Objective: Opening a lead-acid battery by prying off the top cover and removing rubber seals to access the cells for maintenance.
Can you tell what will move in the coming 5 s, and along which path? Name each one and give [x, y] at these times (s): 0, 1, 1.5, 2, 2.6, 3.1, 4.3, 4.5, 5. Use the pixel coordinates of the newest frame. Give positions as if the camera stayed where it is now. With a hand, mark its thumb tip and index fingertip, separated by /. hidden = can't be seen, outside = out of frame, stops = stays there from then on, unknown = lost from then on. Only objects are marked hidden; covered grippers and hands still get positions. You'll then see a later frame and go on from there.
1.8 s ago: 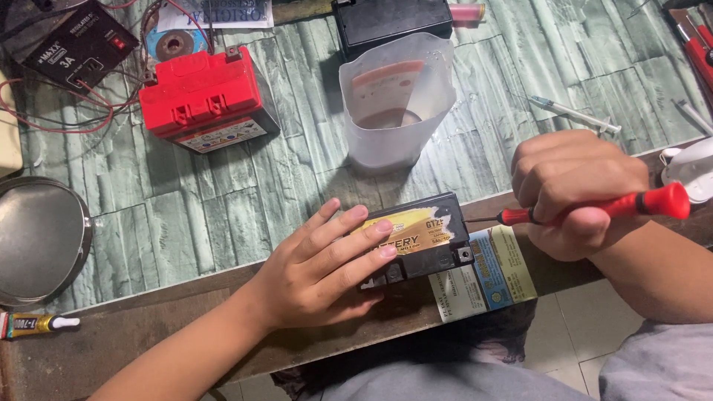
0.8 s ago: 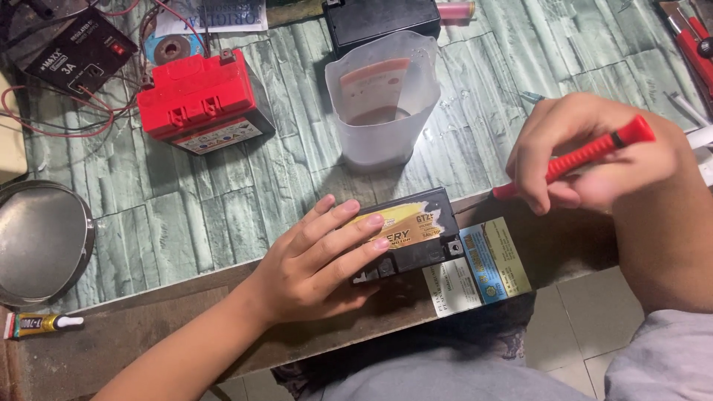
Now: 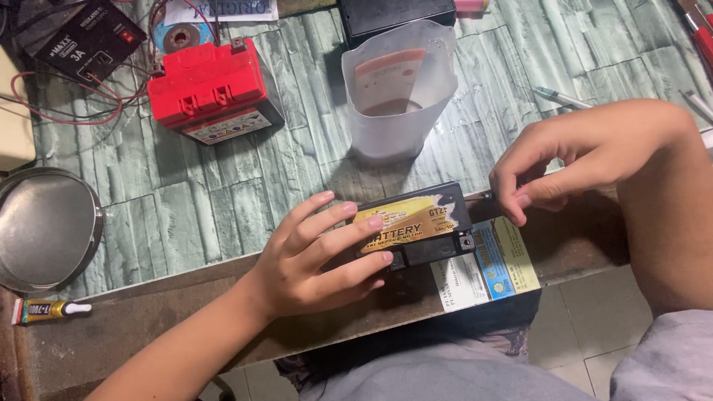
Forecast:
red and black screwdriver: [529, 192] [543, 169] [557, 177] [547, 184] [490, 166] [441, 166] [474, 170] [511, 157] [510, 145]
left hand: [382, 277]/[385, 257] [380, 283]/[384, 256] [380, 282]/[385, 255] [380, 283]/[385, 254] [380, 286]/[386, 254] [381, 287]/[387, 249] [378, 280]/[352, 194] [380, 277]/[360, 205] [379, 278]/[361, 208]
right hand: [517, 203]/[524, 226] [517, 189]/[500, 191] [534, 192]/[514, 196] [532, 198]/[505, 192] [488, 183]/[458, 182] [456, 176]/[437, 167] [475, 178]/[459, 166] [510, 169]/[494, 153] [498, 149]/[492, 121]

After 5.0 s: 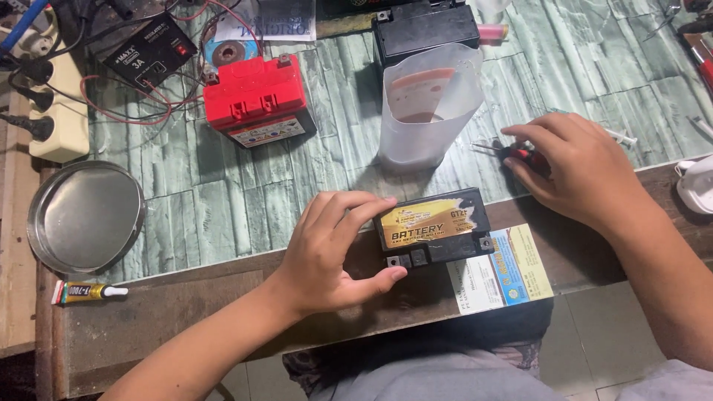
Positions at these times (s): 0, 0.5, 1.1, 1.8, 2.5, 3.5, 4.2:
red and black screwdriver: [526, 157] [484, 81] stops
black battery cover with gold label: [429, 221] [429, 220] [433, 231] [440, 264] [344, 168] [346, 185] [342, 173]
left hand: [404, 269]/[390, 204] [402, 276]/[382, 207] [404, 275]/[384, 224] [403, 305]/[382, 254] [311, 188]/[300, 164] [332, 200]/[337, 183] [325, 189]/[331, 177]
right hand: [514, 162]/[509, 135] [473, 230]/[467, 184] [481, 230]/[489, 205] [503, 279]/[498, 271] [548, 79]/[555, 67] [491, 105]/[491, 104] [488, 111]/[489, 111]

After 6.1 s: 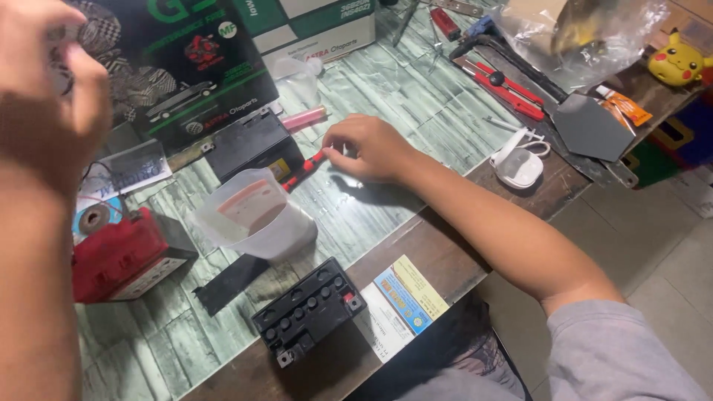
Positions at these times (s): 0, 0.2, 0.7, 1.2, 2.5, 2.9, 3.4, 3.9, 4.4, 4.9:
small clear syringe: hidden hidden [418, 159] [398, 127] [349, 152] [353, 169] [353, 165] [360, 165] stops
right hand: [326, 152]/[327, 157] [331, 143]/[334, 146] [403, 87]/[398, 86] [396, 138]/[402, 139] [360, 147]/[357, 143] [372, 157]/[364, 155] [381, 149]/[377, 152] [391, 149]/[385, 145] [336, 286]/[332, 278] [351, 280]/[370, 276]

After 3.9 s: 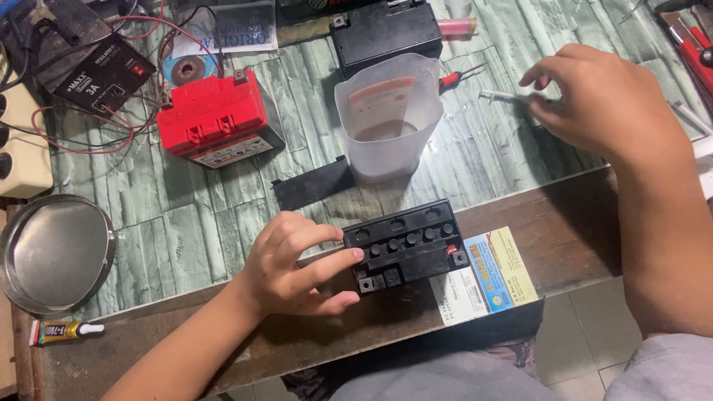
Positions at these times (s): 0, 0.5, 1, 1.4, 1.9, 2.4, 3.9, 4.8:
left hand: [355, 294]/[356, 254] [372, 303]/[357, 253] [368, 302]/[357, 253] [370, 298]/[358, 252] stops
right hand: [542, 98]/[531, 92] [448, 229]/[444, 219] [459, 229]/[483, 233] [471, 232]/[478, 239] [460, 238]/[473, 230] [454, 235]/[472, 230] [451, 243]/[460, 233] [459, 236]/[482, 230]

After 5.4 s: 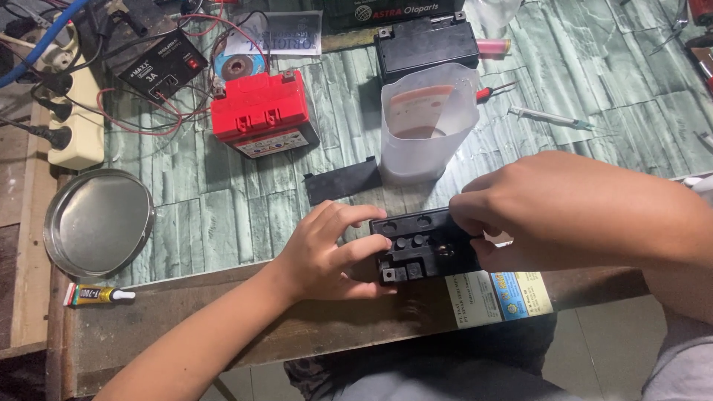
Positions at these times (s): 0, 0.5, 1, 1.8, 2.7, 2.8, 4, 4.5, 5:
small black rubber cap: hidden [530, 124] [464, 156] [456, 169] stops
small black rubber cap: hidden [454, 234] [454, 234] [454, 234] hidden hidden [479, 167] [466, 168] [465, 168]
right hand: [480, 248]/[502, 239] [545, 137]/[530, 129] [478, 165]/[474, 159] [517, 211]/[515, 216] [472, 231]/[468, 226] [468, 228]/[476, 227] [485, 176]/[480, 168] [476, 167]/[471, 158] [490, 186]/[485, 172]

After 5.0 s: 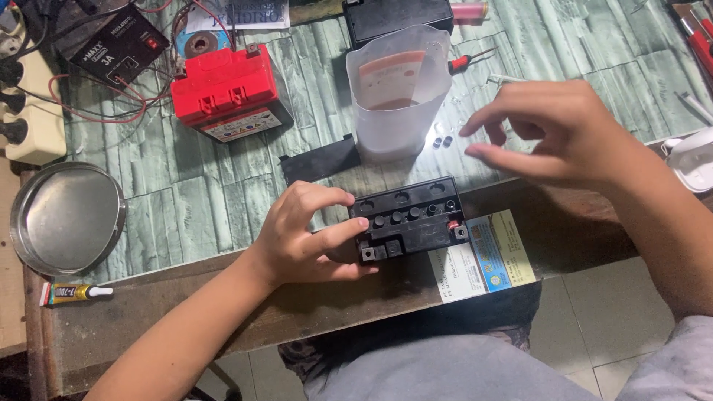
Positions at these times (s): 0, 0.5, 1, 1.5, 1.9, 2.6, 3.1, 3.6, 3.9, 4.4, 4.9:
small black rubber cap: [414, 212] [410, 213] [434, 187] [462, 156] [471, 125] [459, 138] [457, 139] [447, 142] stops
small black rubber cap: [397, 216] [397, 216] [397, 216] [397, 216] [397, 216] [397, 216] [397, 216] [397, 216] [390, 217] [417, 194] [450, 165]
right hand: [470, 156]/[464, 142] [432, 211]/[411, 210] [430, 205]/[424, 204] [481, 166]/[457, 156] [477, 134]/[471, 131] [472, 146]/[463, 136] [467, 147]/[454, 138] [444, 210]/[419, 205] [413, 217]/[395, 216] [418, 207]/[409, 208] [459, 175]/[439, 164]

